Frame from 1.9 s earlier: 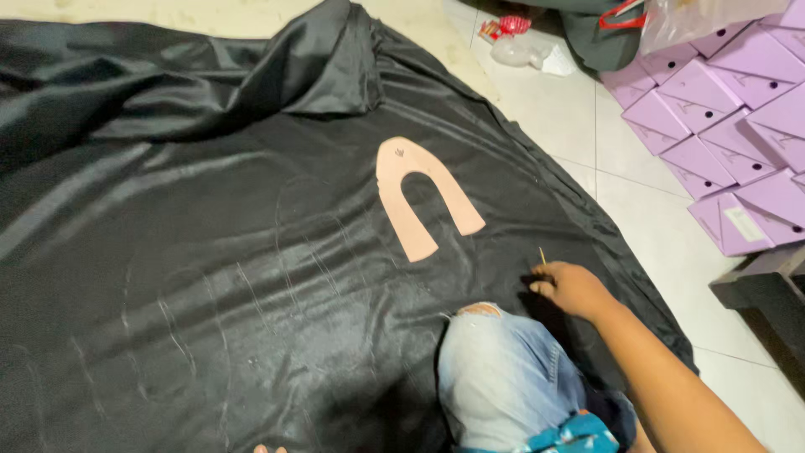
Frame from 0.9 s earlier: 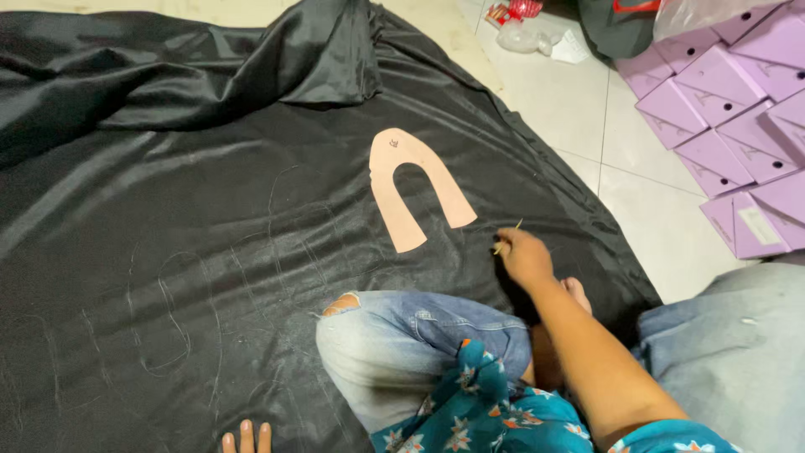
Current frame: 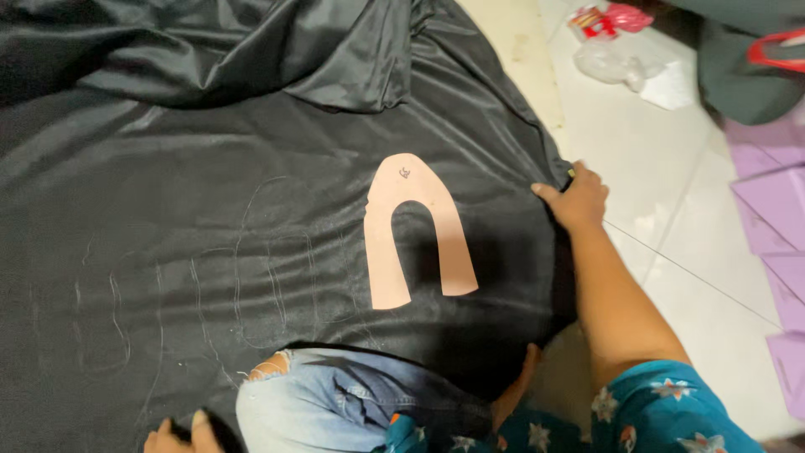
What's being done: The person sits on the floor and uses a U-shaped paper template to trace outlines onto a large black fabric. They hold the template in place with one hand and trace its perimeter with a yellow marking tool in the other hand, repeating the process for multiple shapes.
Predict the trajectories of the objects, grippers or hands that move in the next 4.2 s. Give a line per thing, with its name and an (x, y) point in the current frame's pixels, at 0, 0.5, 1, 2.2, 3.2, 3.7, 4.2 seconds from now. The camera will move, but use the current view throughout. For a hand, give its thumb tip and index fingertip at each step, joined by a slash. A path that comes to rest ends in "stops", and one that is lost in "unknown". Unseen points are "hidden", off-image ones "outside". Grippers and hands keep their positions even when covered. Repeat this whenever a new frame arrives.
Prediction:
pink U-shaped paper template: (407, 189) (407, 189) (409, 189) (413, 180) (454, 198) stops
thin yellow marking tool: (571, 174) hidden hidden (467, 263) (582, 252) (641, 246) (513, 279)
large black fabric: (277, 233) (275, 235) (276, 248) (276, 248) (288, 259) (302, 251) (294, 280)
left hand: (232, 385)/(158, 383) (248, 348)/(166, 375) (281, 299)/(256, 278) (377, 380)/(351, 350) (452, 412)/(425, 365) (470, 403)/(449, 352) (465, 414)/(464, 382)
right hand: (531, 181)/(574, 160) (580, 137)/(594, 142) (458, 290)/(452, 249) (449, 279)/(482, 241) (596, 281)/(637, 264) (618, 251)/(635, 254) (494, 294)/(524, 268)

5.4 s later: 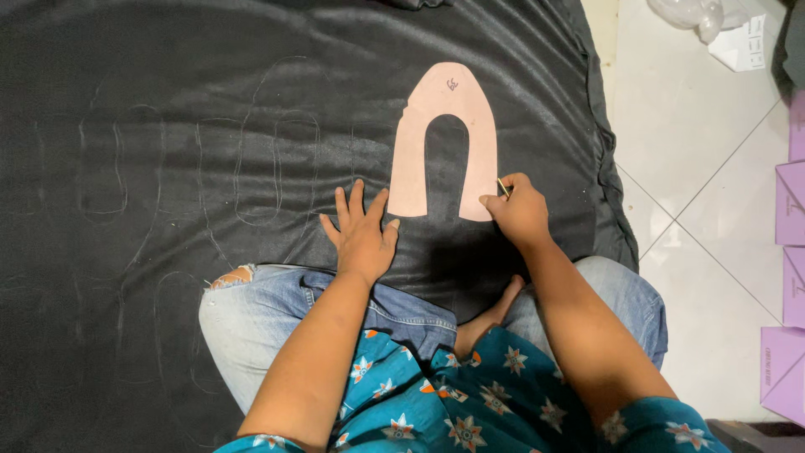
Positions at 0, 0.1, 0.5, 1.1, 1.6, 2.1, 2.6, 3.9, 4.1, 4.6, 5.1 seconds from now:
thin yellow marking tool: (503, 187) (503, 186) (510, 185) (510, 183) (510, 184) (511, 183) (511, 181) (505, 180) (504, 181) (514, 181) (521, 179)
left hand: (396, 226)/(387, 194) (395, 225)/(386, 196) (394, 223)/(391, 198) (392, 224)/(386, 193) (399, 220)/(393, 193) (397, 215)/(394, 188) (398, 217)/(396, 188) (396, 215)/(395, 187) (397, 216)/(396, 187) stops
right hand: (484, 199)/(505, 184) (486, 196)/(504, 183) (489, 192)/(498, 179) (486, 208)/(502, 170) (487, 209)/(502, 167) (490, 206)/(500, 168) (491, 208)/(504, 168) (479, 197)/(505, 176) (481, 196)/(504, 177) (497, 195)/(506, 180) (504, 195)/(512, 178)

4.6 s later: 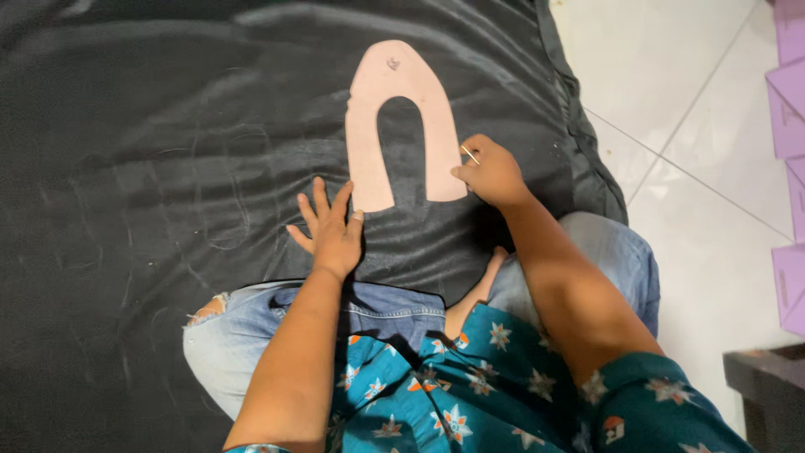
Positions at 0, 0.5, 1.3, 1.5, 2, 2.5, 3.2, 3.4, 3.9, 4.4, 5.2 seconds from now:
pink U-shaped paper template: (396, 84) (398, 84) (394, 85) (394, 85) (395, 85) (396, 84) (393, 84) (392, 85) (378, 70) stops
thin yellow marking tool: (470, 155) (476, 152) (468, 155) (468, 155) (468, 155) (468, 153) (466, 153) (464, 155) (394, 162) (321, 168) (332, 196)
left hand: (361, 216)/(352, 186) (366, 215)/(358, 185) (365, 218)/(351, 187) (364, 216)/(352, 186) (365, 215)/(353, 186) (365, 214)/(352, 184) (363, 216)/(349, 185) (362, 210)/(361, 178) (396, 184)/(375, 157) (382, 152)/(361, 120) (388, 174)/(377, 152)
right hand: (455, 172)/(463, 155) (462, 172)/(467, 152) (454, 176)/(456, 137) (457, 176)/(457, 137) (454, 179)/(455, 136) (454, 178)/(456, 133) (452, 177)/(455, 133) (450, 178)/(454, 134) (351, 151)/(355, 159) (315, 170)/(326, 175) (334, 194)/(339, 201)

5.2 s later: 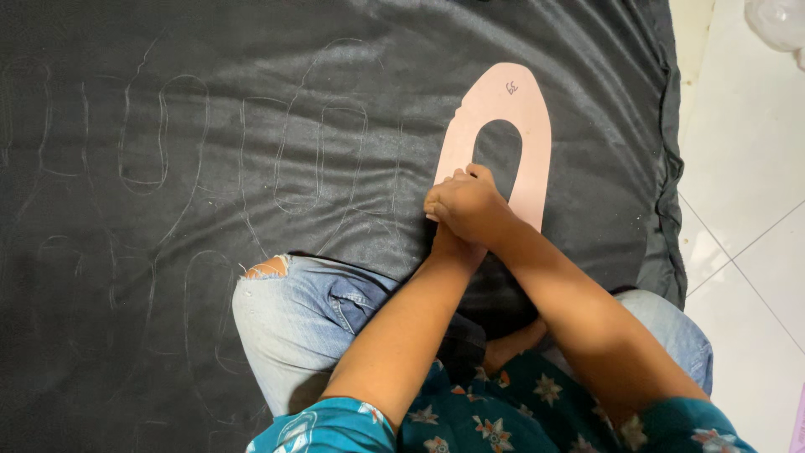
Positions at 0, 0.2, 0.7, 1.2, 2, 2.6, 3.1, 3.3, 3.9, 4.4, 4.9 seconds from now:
thin yellow marking tool: (431, 206) (433, 213) (434, 194) (432, 201) (448, 143) (473, 95) (477, 91) (477, 90) (477, 81) (494, 60) (521, 45)
left hand: (493, 204)/(487, 178) (490, 211)/(485, 188) (487, 199)/(471, 170) (499, 206)/(491, 173) (479, 192)/(477, 173) (474, 178)/(474, 147) (463, 182)/(469, 162) (474, 176)/(471, 143) (468, 178)/(471, 141) (469, 166)/(480, 130) (483, 160)/(515, 110)
right hand: (435, 206)/(435, 213) (430, 210)/(433, 214) (438, 187)/(430, 192) (431, 189)/(434, 193) (456, 137)/(454, 145) (480, 94)/(475, 100) (481, 90)/(476, 97) (483, 88)/(478, 94) (481, 78)/(478, 87) (497, 58)/(494, 63) (524, 42)/(521, 46)

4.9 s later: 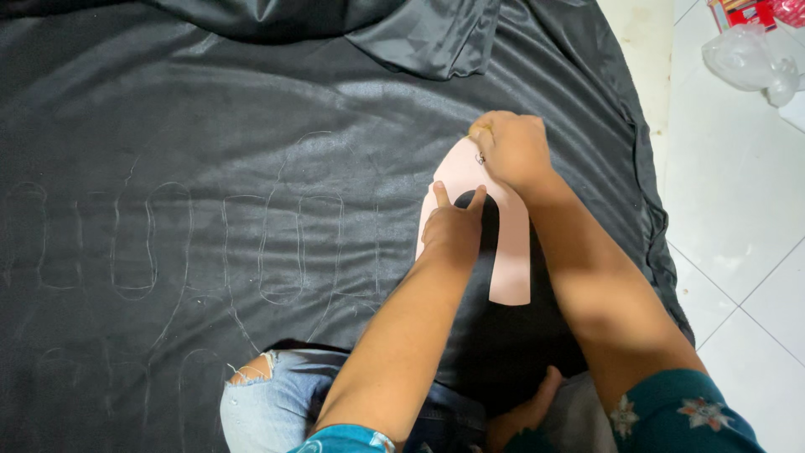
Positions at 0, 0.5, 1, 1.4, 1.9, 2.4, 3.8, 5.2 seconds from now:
thin yellow marking tool: (474, 133) (497, 132) (508, 140) (542, 221) (536, 177) (552, 215) (546, 204) (566, 316)
left hand: (455, 238)/(482, 185) (458, 240)/(488, 187) (456, 243)/(488, 187) (481, 257)/(491, 190) (507, 275)/(491, 185) (515, 279)/(496, 188) (511, 274)/(492, 184) (539, 316)/(497, 239)
right hand: (476, 131)/(475, 133) (496, 134)/(497, 133) (515, 140)/(510, 144) (542, 219)/(540, 222) (536, 182)/(535, 183) (553, 223)/(553, 223) (543, 206)/(543, 208) (572, 322)/(561, 317)

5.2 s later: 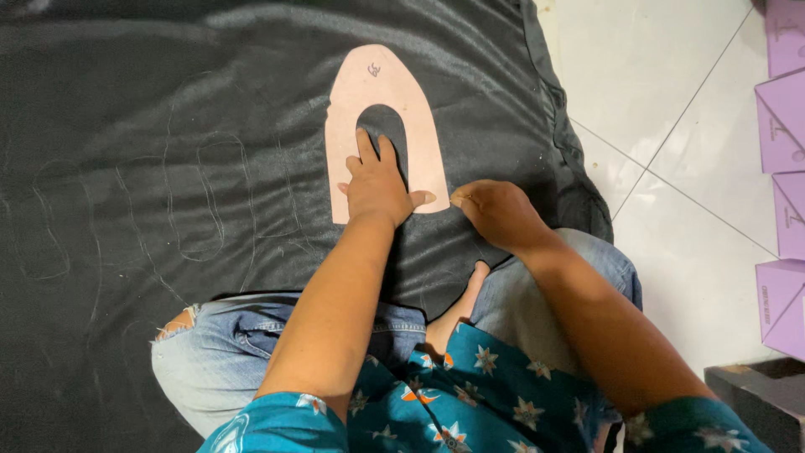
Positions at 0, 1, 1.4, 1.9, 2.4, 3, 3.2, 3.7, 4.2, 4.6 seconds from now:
thin yellow marking tool: (458, 198) (455, 201) (450, 202) (427, 214) (422, 214) (416, 211) (416, 212) (405, 193) (401, 205) (401, 206)
left hand: (432, 202)/(380, 136) (408, 204)/(420, 147) (407, 204)/(419, 146) (406, 205)/(417, 146) (404, 204)/(416, 146) (403, 204)/(416, 146) (403, 204)/(415, 145) (389, 190)/(406, 146) (396, 191)/(403, 145) (398, 190)/(404, 144)
right hand: (462, 200)/(456, 201) (454, 203)/(452, 202) (449, 205)/(446, 205) (431, 213)/(427, 211) (426, 214)/(420, 212) (422, 213)/(417, 211) (422, 213)/(417, 211) (406, 196)/(405, 193) (401, 208)/(405, 207) (402, 207)/(402, 204)

